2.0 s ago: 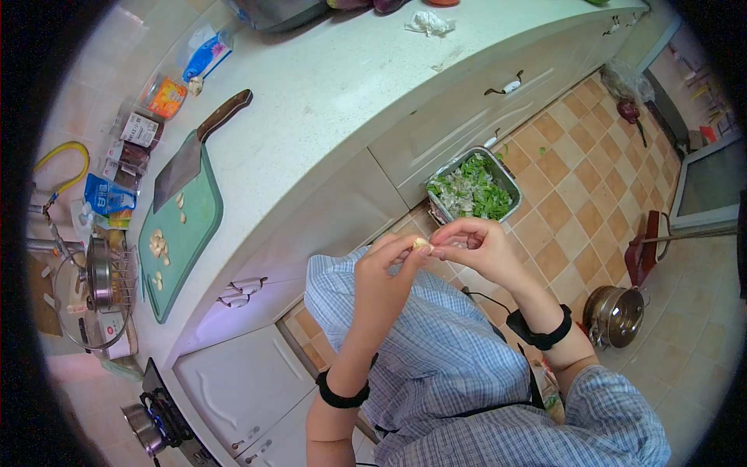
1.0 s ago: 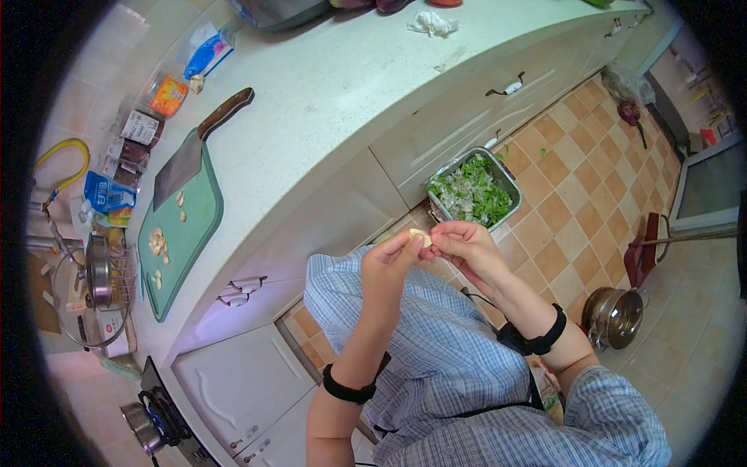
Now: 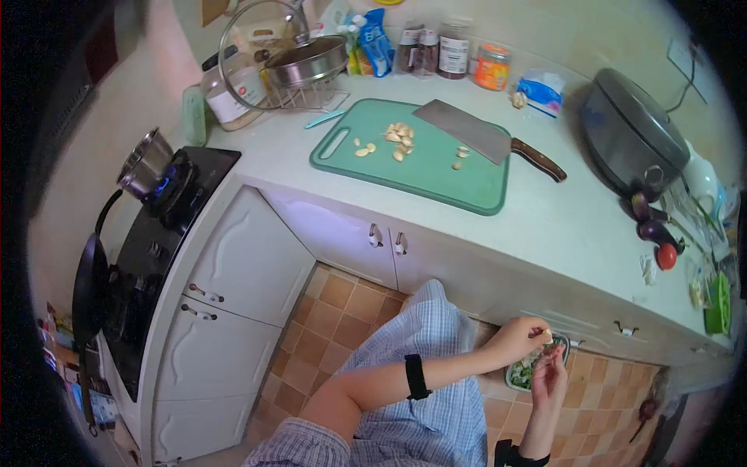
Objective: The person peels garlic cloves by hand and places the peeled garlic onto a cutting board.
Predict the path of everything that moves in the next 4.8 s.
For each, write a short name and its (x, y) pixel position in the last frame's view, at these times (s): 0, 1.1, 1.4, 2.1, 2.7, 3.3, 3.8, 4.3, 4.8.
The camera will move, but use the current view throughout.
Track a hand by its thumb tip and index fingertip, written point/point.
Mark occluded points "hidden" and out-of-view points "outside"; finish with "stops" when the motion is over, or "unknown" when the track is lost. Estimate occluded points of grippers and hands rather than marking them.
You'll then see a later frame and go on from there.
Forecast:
small garlic clove: (547, 337) hidden hidden (356, 148) stops
plump garlic clove: hidden hidden hidden hidden hidden (430, 134) (537, 231) (587, 336) (584, 347)
left hand: (552, 336)/(550, 333) (367, 141)/(364, 131) (393, 143)/(393, 134) (409, 144)/(412, 125) (399, 145)/(399, 134) (428, 135)/(422, 134) (533, 221)/(537, 226) (582, 341)/(585, 333) (579, 351)/(583, 339)
right hand: (560, 351)/(561, 344) (562, 381)/(571, 376) (548, 389)/(553, 387) (538, 398)/(541, 395) (534, 397)/(537, 395) (533, 396)/(535, 394) (568, 349)/(573, 342) (590, 347)/(595, 336) (593, 356)/(591, 349)

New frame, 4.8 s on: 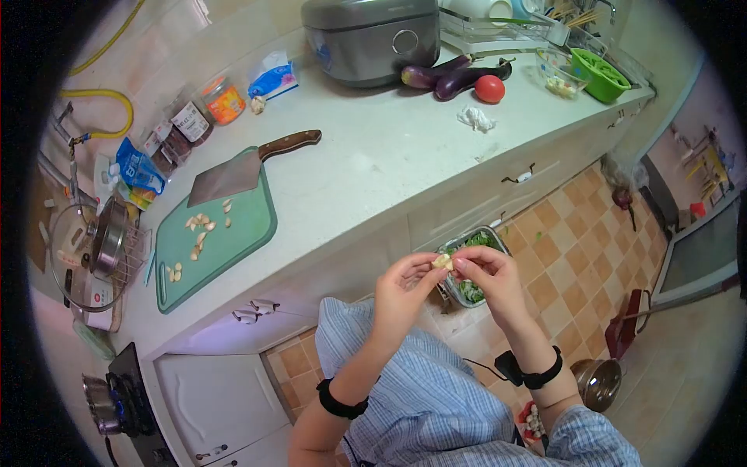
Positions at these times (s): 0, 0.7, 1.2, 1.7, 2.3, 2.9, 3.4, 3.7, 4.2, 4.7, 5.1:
plump garlic clove: (444, 262) (440, 268) (435, 270) (423, 266) (393, 264) (406, 281) (391, 285) (414, 282) (440, 276) stops
left hand: (441, 271)/(438, 255) (441, 275)/(436, 261) (422, 267)/(425, 259) (405, 273)/(406, 264) (273, 271)/(272, 264) (171, 272)/(165, 270) (384, 296)/(388, 280) (408, 292)/(412, 277) (432, 281)/(435, 267) (441, 280)/(441, 268) (438, 285)/(437, 270)
right hand: (460, 262)/(454, 256) (453, 263)/(449, 256) (451, 266)/(446, 257) (440, 263)/(438, 257) (398, 262)/(399, 259) (412, 283)/(415, 278) (401, 290)/(402, 279) (423, 282)/(425, 271) (450, 272)/(448, 261) (456, 273)/(454, 264) (450, 276)/(448, 268)

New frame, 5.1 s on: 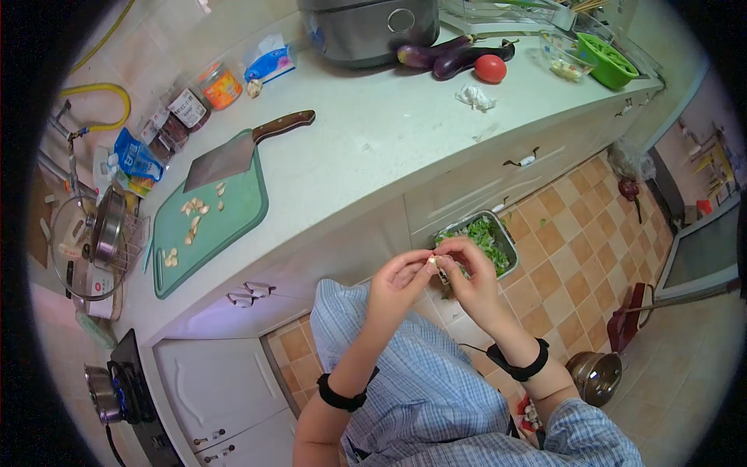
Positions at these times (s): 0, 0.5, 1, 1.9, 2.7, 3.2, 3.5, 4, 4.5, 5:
plump garlic clove: (432, 260) (426, 268) (430, 263) (420, 262) (414, 266) (348, 270) (206, 251) (168, 248) stops
left hand: (431, 269)/(431, 253) (416, 265)/(427, 258) (420, 263)/(423, 254) (410, 258)/(418, 249) (406, 264)/(414, 246) (338, 265)/(352, 247) (207, 255)/(206, 244) (169, 252)/(168, 245) (178, 226)/(172, 212) (188, 210)/(188, 201)
right hand: (443, 259)/(442, 252) (446, 256)/(441, 248) (439, 259)/(436, 251) (442, 259)/(438, 251) (481, 233)/(480, 224) (498, 245)/(499, 224) (495, 250)/(495, 248) (489, 261)/(487, 259) (483, 270)/(483, 269) (488, 256)/(488, 257)

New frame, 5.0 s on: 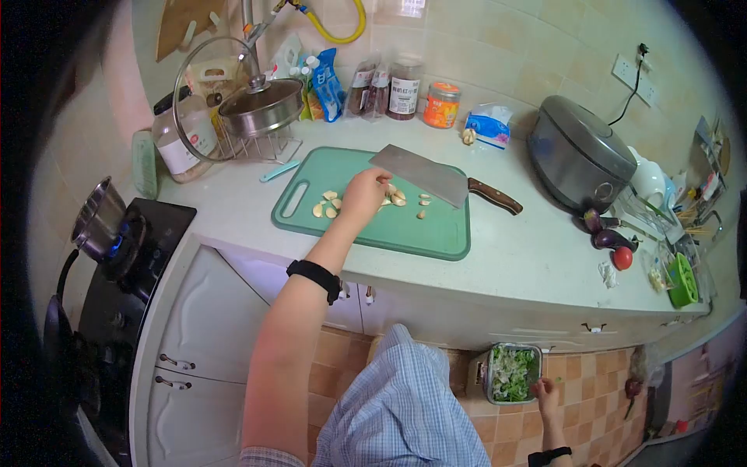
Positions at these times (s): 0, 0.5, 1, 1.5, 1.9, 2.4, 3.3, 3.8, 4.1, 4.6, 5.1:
long garlic clove: (398, 201) (398, 201) (398, 201) (407, 197) (472, 252) (530, 345) (530, 362) (527, 358) stops
left hand: (384, 186)/(387, 178) (388, 190)/(388, 181) (407, 206)/(406, 189) (407, 196)/(408, 187) (477, 247)/(477, 237) (535, 349)/(541, 331) (536, 366)/(536, 359) (529, 361)/(532, 354) (524, 359)/(526, 353) (526, 359)/(527, 353) (522, 359)/(518, 356)
right hand: (539, 381)/(537, 382) (528, 387)/(528, 383) (531, 389)/(532, 385) (527, 389)/(525, 389) (523, 373)/(535, 362) (543, 358)/(547, 346) (541, 365)/(540, 362) (539, 365)/(541, 358) (529, 369)/(536, 355) (528, 371)/(533, 358) (524, 366)/(529, 358)

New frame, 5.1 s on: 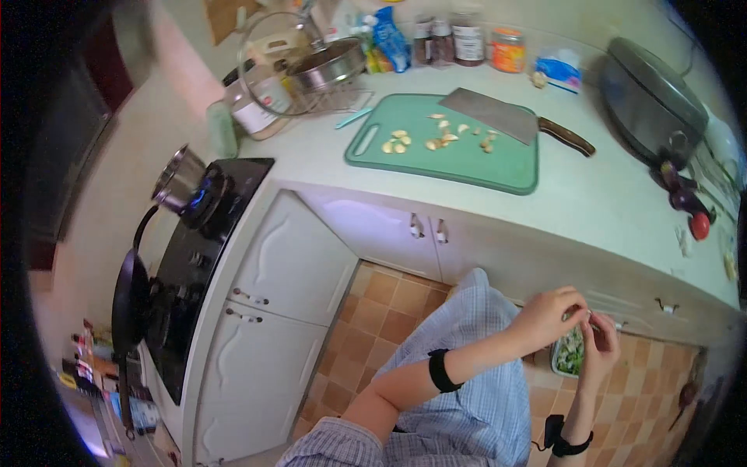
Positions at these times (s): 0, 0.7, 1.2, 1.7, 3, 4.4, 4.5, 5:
long garlic clove: (585, 314) (588, 315) (596, 313) (602, 317) (595, 323) stops
left hand: (582, 313)/(579, 309) (584, 312)/(583, 306) (587, 317)/(586, 311) (596, 324)/(601, 312) (587, 325)/(593, 315) (589, 321)/(592, 317) stops
right hand: (585, 325)/(591, 316) (586, 322)/(590, 315) (602, 318)/(599, 307) (605, 321)/(605, 316) (605, 330)/(609, 323) (597, 338)/(597, 334) stops

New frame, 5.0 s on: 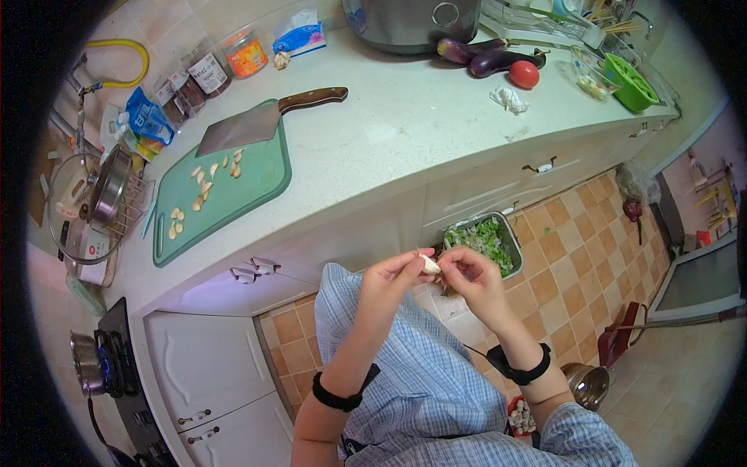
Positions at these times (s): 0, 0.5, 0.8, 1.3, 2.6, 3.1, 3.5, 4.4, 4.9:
long garlic clove: (430, 265) (430, 273) (430, 274) (434, 276) (424, 274) (399, 258) (433, 267) (435, 263) (436, 261)
left hand: (419, 259)/(428, 253) (421, 266)/(438, 260) (422, 268)/(441, 264) (424, 273)/(426, 261) (423, 270)/(435, 272) (389, 254)/(406, 252) (435, 271)/(432, 258) (425, 267)/(422, 256) (426, 266)/(426, 254)
right hand: (444, 270)/(440, 265) (446, 263)/(447, 257) (453, 257)/(454, 252) (444, 265)/(440, 259) (440, 272)/(438, 265) (474, 258)/(475, 246) (471, 260)/(469, 244) (442, 275)/(444, 262) (443, 274)/(445, 258)

